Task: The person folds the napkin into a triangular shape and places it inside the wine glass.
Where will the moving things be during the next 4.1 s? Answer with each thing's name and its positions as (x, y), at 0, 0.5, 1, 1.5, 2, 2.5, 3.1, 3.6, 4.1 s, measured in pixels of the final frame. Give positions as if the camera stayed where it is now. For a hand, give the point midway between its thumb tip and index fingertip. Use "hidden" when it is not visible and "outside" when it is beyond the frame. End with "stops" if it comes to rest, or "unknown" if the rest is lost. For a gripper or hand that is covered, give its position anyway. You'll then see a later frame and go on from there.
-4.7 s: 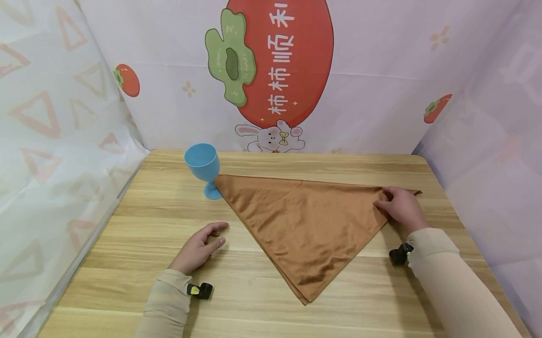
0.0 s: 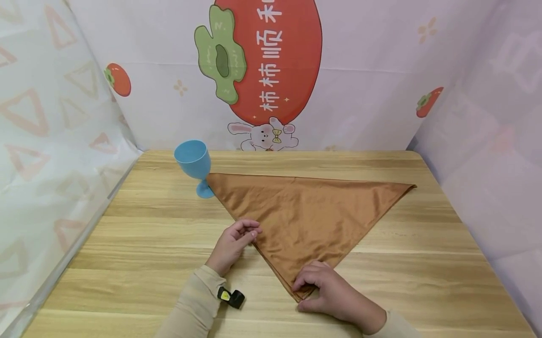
left hand: (257, 230) (276, 245) (282, 249) (282, 249) (283, 251) (294, 267) (298, 276) (296, 278) (294, 280)
right hand: (295, 304) (296, 298) (292, 295) (292, 303) (293, 300) (296, 290) (301, 281) stops

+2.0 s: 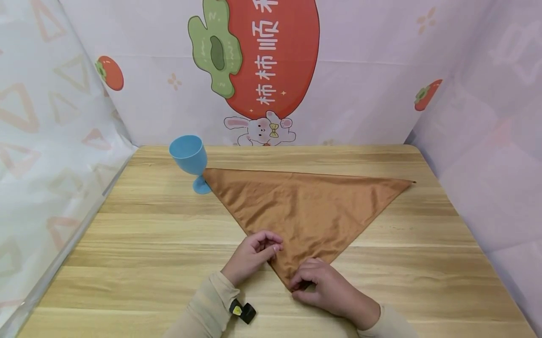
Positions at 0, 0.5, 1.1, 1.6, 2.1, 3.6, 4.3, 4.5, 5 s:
left hand: (280, 247) (292, 262) (296, 272) stops
right hand: (291, 296) (293, 285) (298, 277) (298, 276) (297, 276) stops

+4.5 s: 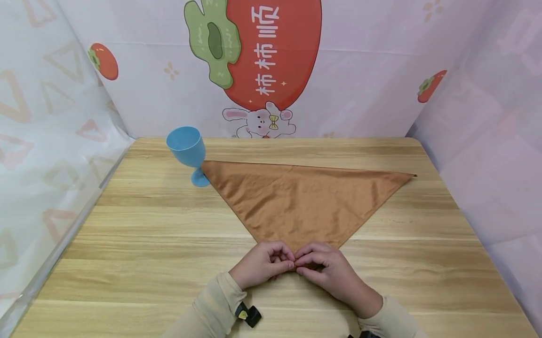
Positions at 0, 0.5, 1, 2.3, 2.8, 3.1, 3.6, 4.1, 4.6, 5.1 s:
left hand: (293, 266) (294, 268) (296, 270) (296, 273) (296, 276) stops
right hand: (296, 271) (295, 274) (295, 272) (296, 274) (297, 276) (295, 274) (294, 278) stops

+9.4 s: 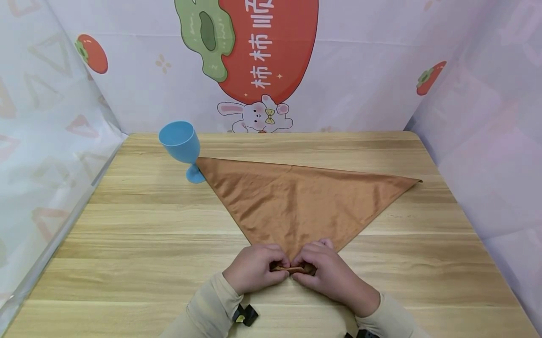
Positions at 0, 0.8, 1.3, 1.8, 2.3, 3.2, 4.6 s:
left hand: (288, 275) (290, 271) (291, 272) (292, 271) (291, 274) (292, 271) (294, 256)
right hand: (291, 275) (292, 274) (293, 277) (293, 277) (293, 278) (296, 273) (301, 256)

